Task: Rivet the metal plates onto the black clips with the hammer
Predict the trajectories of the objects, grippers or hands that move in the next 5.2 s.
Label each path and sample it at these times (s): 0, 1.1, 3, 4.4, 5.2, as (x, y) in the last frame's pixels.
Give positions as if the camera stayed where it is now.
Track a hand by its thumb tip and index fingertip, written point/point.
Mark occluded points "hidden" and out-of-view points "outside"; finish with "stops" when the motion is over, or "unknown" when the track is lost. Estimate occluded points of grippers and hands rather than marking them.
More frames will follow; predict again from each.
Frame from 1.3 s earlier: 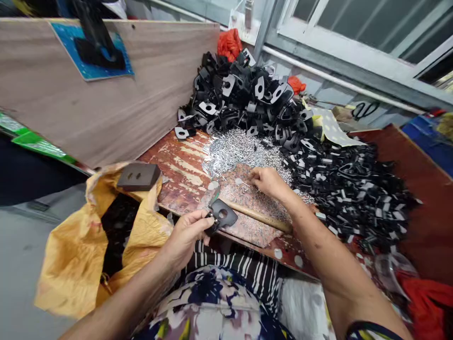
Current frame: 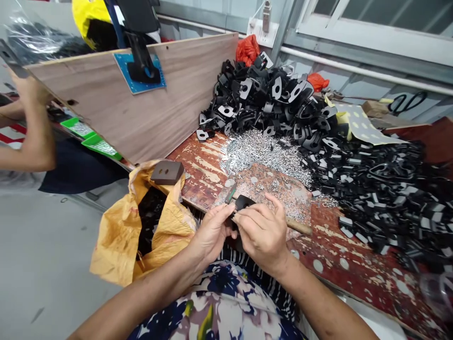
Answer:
wooden-handled hammer with green head: (292, 225) (259, 203) (250, 207) stops
black clip plate with round hole: (242, 204) (210, 212) hidden hidden hidden
left hand: (238, 206)/(235, 213) (210, 203)/(207, 217) (235, 210)/(229, 215) (225, 108)/(225, 112) (220, 180)/(219, 165)
right hand: (241, 219)/(234, 222) (277, 227)/(270, 206) (314, 197)/(310, 193) (270, 218)/(267, 210) (272, 217)/(268, 210)

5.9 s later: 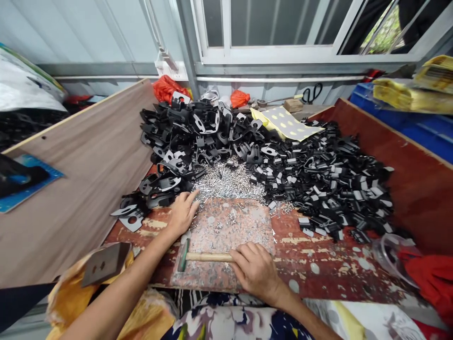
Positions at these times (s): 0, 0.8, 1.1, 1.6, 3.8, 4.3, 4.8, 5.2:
left hand: (198, 200)/(199, 190) (218, 194)/(213, 185) (230, 198)/(229, 197) (225, 220)/(231, 209) unknown
right hand: (233, 262)/(231, 254) (233, 262)/(232, 253) (233, 262)/(232, 253) (233, 262)/(232, 254) (315, 229)/(328, 215) (273, 215)/(284, 194) (341, 233)/(332, 225) (341, 243)/(345, 233)

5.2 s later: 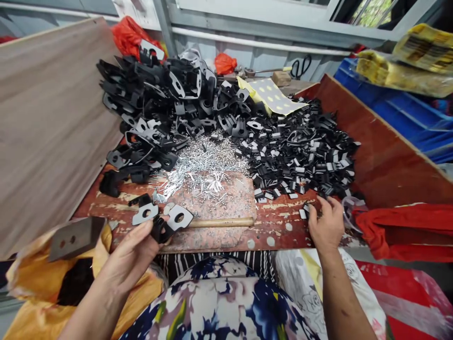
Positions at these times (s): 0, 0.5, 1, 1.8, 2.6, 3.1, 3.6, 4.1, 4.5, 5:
black clip plate with round hole: (173, 222) (180, 228) (202, 214) (189, 222) (187, 226) (203, 213) (202, 215) (193, 214) (191, 212) (194, 206)
small black clip piece: (309, 210) (311, 195) (206, 219) (184, 230) (182, 232) (189, 227) (195, 221) (181, 226) (187, 226) hidden
left hand: (158, 221)/(162, 219) (171, 238)/(171, 241) (203, 225)/(205, 228) (184, 234)/(186, 235) (180, 234)/(181, 241) (209, 222)/(198, 234) (196, 218)/(188, 229) (181, 211)/(185, 217) (181, 215)/(184, 218) (188, 219)/(183, 224)
right hand: (311, 206)/(316, 198) (308, 196)/(311, 195) (212, 212)/(201, 212) (233, 203)/(225, 201) (219, 180)/(213, 182) (210, 217)/(199, 224) (239, 182)/(236, 186) (219, 202)/(203, 203) (195, 220)/(188, 227) (178, 232)/(183, 237)

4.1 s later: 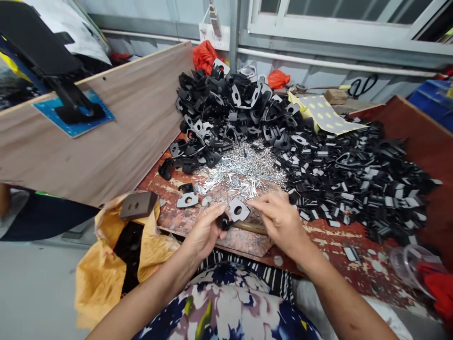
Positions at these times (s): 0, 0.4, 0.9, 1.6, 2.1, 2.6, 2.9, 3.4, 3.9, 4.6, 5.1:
wooden-handled hammer with green head: (246, 227) (246, 227) (246, 227) (224, 221) (227, 228) (227, 225) (219, 227) (211, 236) (221, 220) (237, 228) (237, 228)
black clip plate with round hole: (235, 212) (234, 210) (236, 205) (185, 251) (191, 242) (181, 244) (186, 239) (184, 247) (128, 252) hidden hidden
left hand: (227, 207)/(226, 214) (226, 211)/(225, 214) (231, 216)/(223, 219) (181, 231)/(187, 236) (188, 230)/(191, 244) (174, 229)/(186, 231) (184, 230)/(191, 238) (182, 228)/(182, 244) (123, 243)/(133, 240) (188, 190)/(185, 191) (184, 212)/(176, 215)
right hand: (262, 208)/(248, 205) (238, 219)/(229, 224) (223, 225)/(224, 231) (245, 226)/(248, 224) (249, 240)/(234, 223) (248, 237)/(238, 221) (244, 240)/(230, 224) (237, 245)/(223, 230) (244, 233)/(233, 221) (318, 226)/(307, 218) (358, 261)/(345, 245)

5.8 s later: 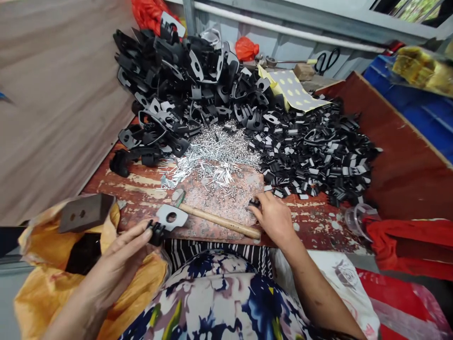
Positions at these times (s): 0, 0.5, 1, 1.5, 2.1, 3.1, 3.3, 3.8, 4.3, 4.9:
black clip plate with round hole: (168, 220) (214, 225) (226, 219) (215, 219) (201, 217) (214, 214) (217, 218) (204, 214) (200, 208) (196, 212)
small black clip piece: (255, 202) (244, 217) (226, 224) (210, 226) (191, 224) (208, 223) (210, 228) (183, 226) (180, 228) hidden
left hand: (159, 232)/(158, 222) (210, 233)/(210, 235) (226, 227)/(228, 230) (214, 229)/(217, 233) (195, 227)/(197, 229) (214, 230)/(209, 237) (219, 230)/(205, 243) (190, 217)/(190, 226) (189, 211)/(197, 215) (188, 218)/(190, 223)
right hand: (253, 204)/(256, 201) (244, 213)/(242, 215) (235, 217)/(223, 216) (222, 227)/(210, 221) (244, 178)/(241, 181) (235, 219)/(227, 220) (229, 236)/(214, 223) (234, 200)/(228, 202) (200, 216)/(198, 223) (196, 226)/(189, 234)

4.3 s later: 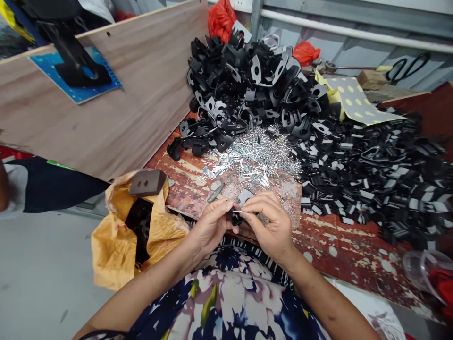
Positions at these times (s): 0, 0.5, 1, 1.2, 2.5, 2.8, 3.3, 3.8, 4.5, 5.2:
wooden-handled hammer with green head: (216, 192) (216, 192) (234, 210) (245, 231) (226, 219) (234, 209) (235, 214) stops
black clip plate with round hole: (242, 203) (236, 206) (203, 222) (196, 225) (196, 226) (133, 230) hidden hidden hidden hidden
black clip plate with round hole: (175, 148) (175, 148) (175, 148) (175, 148) (175, 148) (175, 148) (176, 144) (201, 167) (252, 212) (245, 214)
small black clip piece: hidden hidden hidden hidden hidden hidden hidden (310, 192) (261, 214) (246, 221)
left hand: (236, 203)/(239, 209) (233, 209)/(230, 214) unknown
right hand: (245, 211)/(243, 217) (238, 219)/(231, 224) (248, 220)/(250, 224) (248, 220)/(251, 219) (236, 230)/(225, 211) (244, 220)/(238, 207) (246, 218)/(236, 209) (310, 198)/(298, 187) (270, 212)/(262, 207) (256, 221)/(245, 213)

